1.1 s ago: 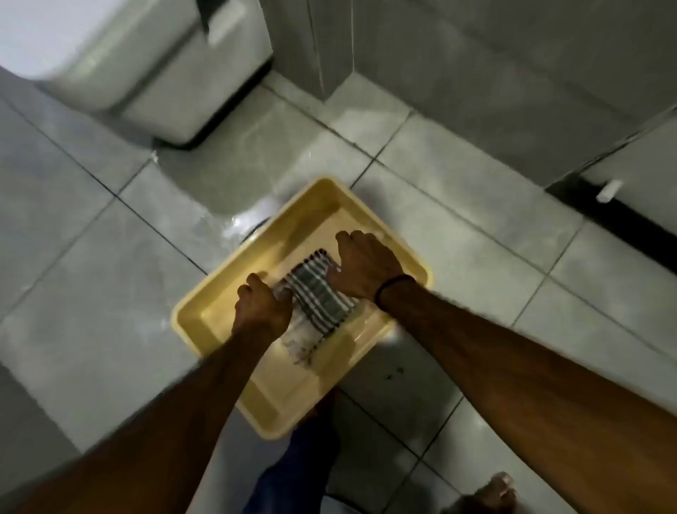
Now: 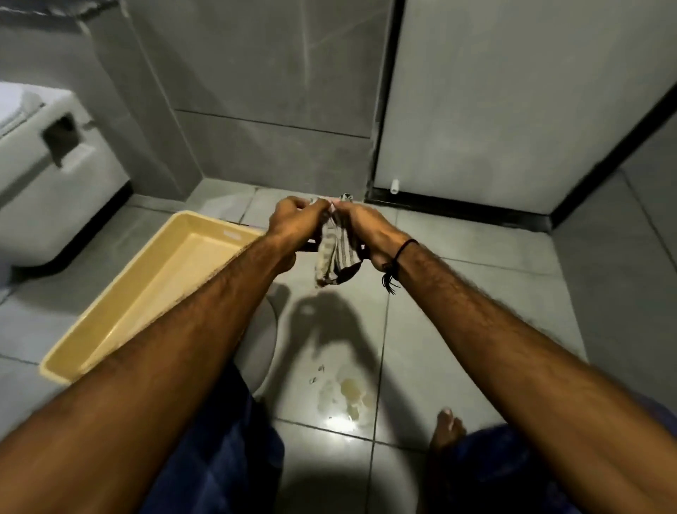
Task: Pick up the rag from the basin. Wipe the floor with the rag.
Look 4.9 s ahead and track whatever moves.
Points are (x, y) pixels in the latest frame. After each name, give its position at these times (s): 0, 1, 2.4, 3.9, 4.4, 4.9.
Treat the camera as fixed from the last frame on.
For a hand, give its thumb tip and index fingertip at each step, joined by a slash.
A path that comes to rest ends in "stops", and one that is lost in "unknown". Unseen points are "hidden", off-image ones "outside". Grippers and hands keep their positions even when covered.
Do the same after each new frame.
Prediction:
checkered rag: (336, 244) (366, 335) (333, 401) (369, 365) (344, 399) (355, 369)
left hand: (328, 209)/(326, 213) (300, 352)/(299, 330) (298, 354)/(299, 331) (300, 356)/(299, 333) (298, 357)/(298, 333) (319, 340)/(310, 341)
right hand: (330, 211)/(324, 221) (376, 352)/(371, 329) (334, 424)/(322, 409) (369, 388)/(356, 357) (348, 421)/(331, 402) (353, 366)/(351, 356)

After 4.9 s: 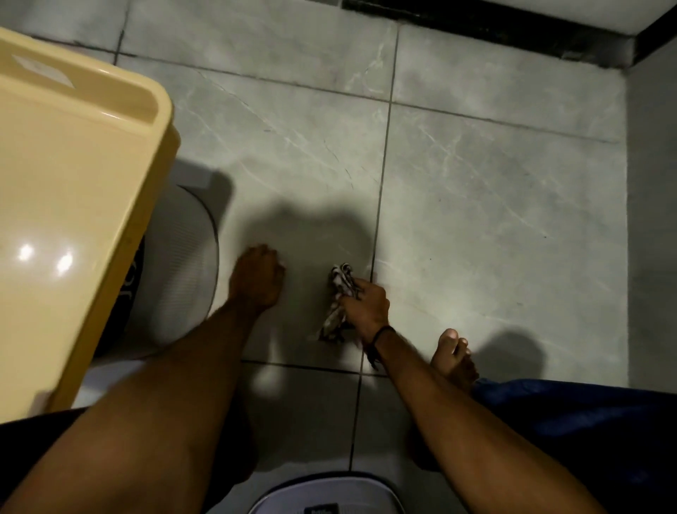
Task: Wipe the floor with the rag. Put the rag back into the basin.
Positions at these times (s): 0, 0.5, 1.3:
checkered rag: (338, 302) (316, 254) outside
left hand: (284, 261)/(273, 259) (307, 215)/(313, 207) outside
right hand: (336, 299)/(333, 284) (321, 237)/(305, 219) outside

